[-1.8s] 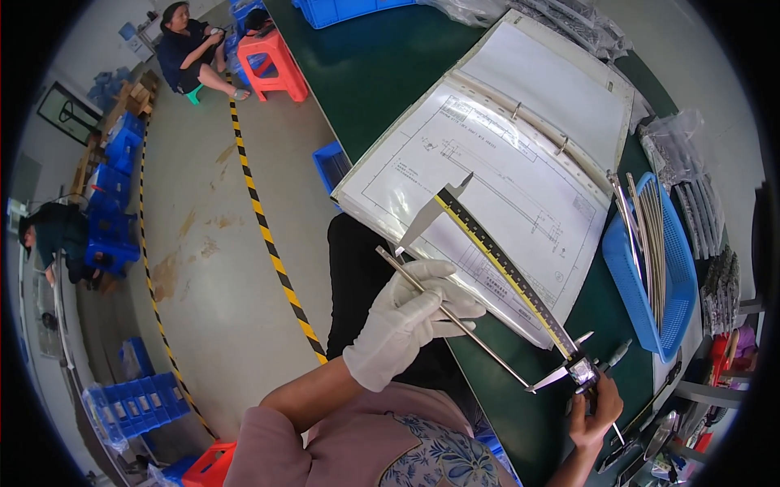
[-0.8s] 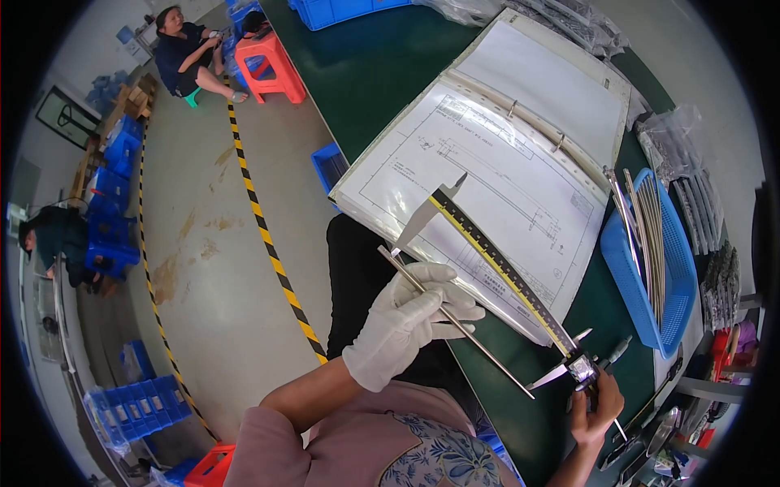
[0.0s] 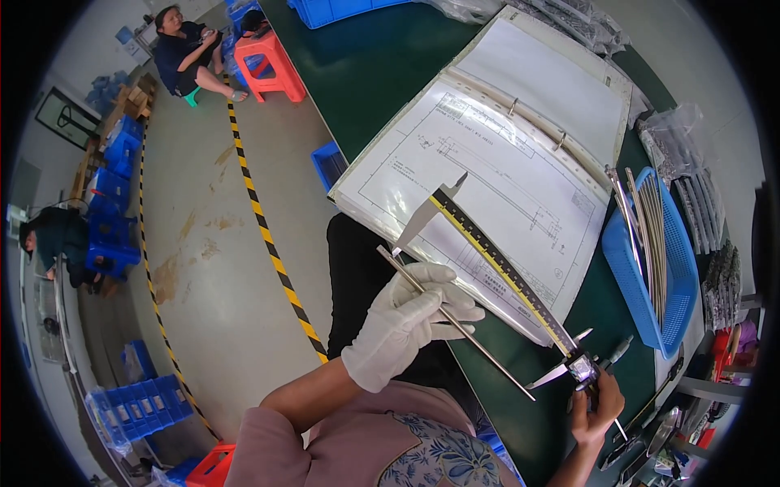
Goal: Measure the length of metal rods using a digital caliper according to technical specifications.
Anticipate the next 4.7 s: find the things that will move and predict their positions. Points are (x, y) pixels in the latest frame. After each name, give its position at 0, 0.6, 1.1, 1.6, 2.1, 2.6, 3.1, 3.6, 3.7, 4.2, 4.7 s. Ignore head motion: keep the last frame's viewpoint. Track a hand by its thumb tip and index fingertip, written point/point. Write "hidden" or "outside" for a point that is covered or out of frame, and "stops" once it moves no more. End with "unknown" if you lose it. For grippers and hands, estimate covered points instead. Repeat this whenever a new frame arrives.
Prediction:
long digital caliper: (522, 289) (498, 298) (491, 309) (494, 309) (495, 308) (496, 308) (496, 309) (493, 310) (497, 311) (503, 305) (535, 295)
thin metal rod: (456, 321) (447, 332) (441, 342) (438, 342) (439, 342) (439, 343) (438, 344) (431, 342) (431, 345) (431, 333) (601, 213)
left hand: (437, 288)/(451, 275) (403, 281)/(416, 269) (393, 283)/(403, 265) (389, 281)/(400, 259) (389, 283)/(399, 256) (386, 280)/(399, 257) (387, 282)/(396, 256) (379, 281)/(391, 259) (379, 281)/(391, 259) (386, 272)/(394, 247) (580, 133)/(582, 98)
right hand: (578, 390)/(595, 368) (568, 385)/(591, 358) (557, 394)/(584, 373) (555, 391)/(581, 377) (554, 390)/(582, 378) (555, 391)/(581, 375) (554, 392)/(581, 379) (551, 389)/(578, 376) (550, 392)/(579, 375) (552, 383)/(576, 365) (556, 370)/(574, 359)

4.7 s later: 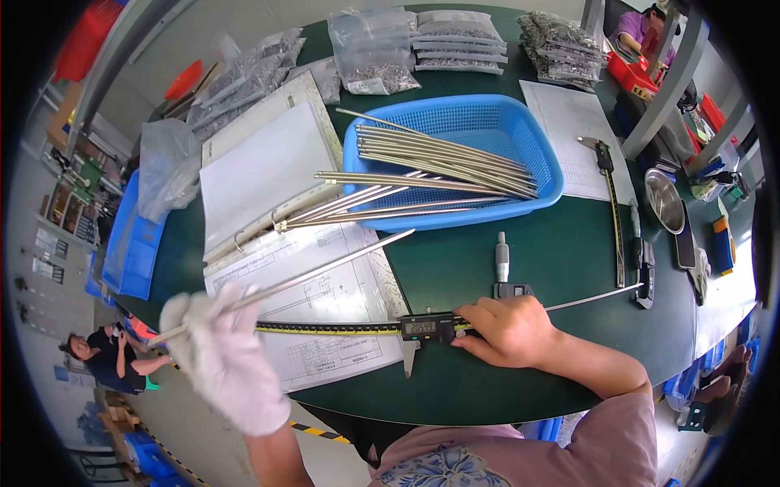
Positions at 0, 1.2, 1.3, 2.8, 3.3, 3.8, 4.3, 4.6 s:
long digital caliper: (372, 329) (394, 319) (390, 313) (386, 270) (401, 293) (397, 301) (391, 289) (395, 291)
left hand: (188, 320)/(177, 294) (396, 138)/(393, 137) (404, 138)/(401, 135) (292, 383)/(304, 369) (291, 383)/(296, 367) (288, 386)/(293, 370) (294, 376)/(301, 359) (297, 380)/(306, 364)
right hand: (462, 341)/(469, 315) (478, 327)/(476, 302) (480, 322)/(477, 299) (511, 300)/(514, 269) (512, 317)/(518, 282) (509, 322)/(515, 290) (505, 308)/(507, 284) (504, 302)/(510, 290)

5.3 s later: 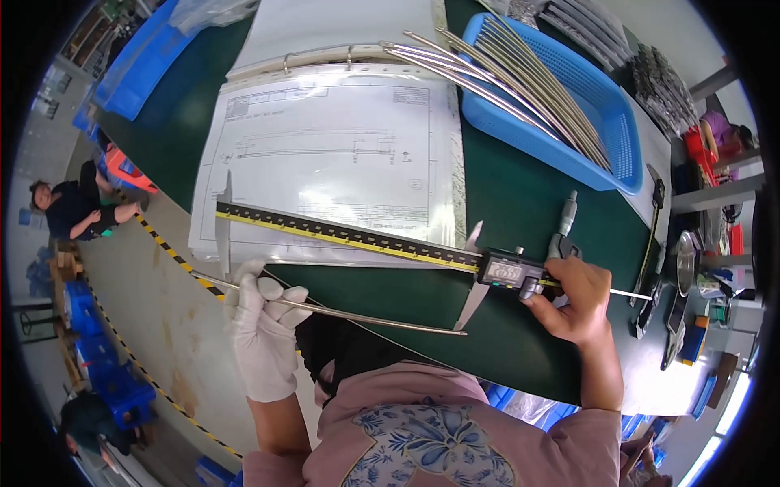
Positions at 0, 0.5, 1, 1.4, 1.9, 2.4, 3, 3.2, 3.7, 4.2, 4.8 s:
long digital caliper: (400, 247) (396, 253) (396, 253) (395, 254) (396, 254) (399, 254) (401, 251) (400, 250) (398, 248) (423, 295) (408, 320)
left hand: (241, 280)/(258, 263) (232, 287)/(247, 267) (233, 289)/(244, 261) (232, 287)/(244, 261) (237, 287)/(251, 261) (237, 284)/(254, 261) (236, 284)/(260, 261) (240, 284)/(263, 259) (246, 286)/(261, 261) (245, 287)/(261, 276) (262, 282)/(280, 285)
right hand: (523, 297)/(548, 271) (522, 299)/(539, 270) (521, 299)/(541, 272) (520, 298)/(542, 272) (515, 298)/(537, 271) (514, 305)/(529, 268) (515, 297)/(529, 267) (517, 298)/(531, 268) (516, 294)/(533, 263) (545, 309)/(565, 273) (539, 333)/(558, 288)

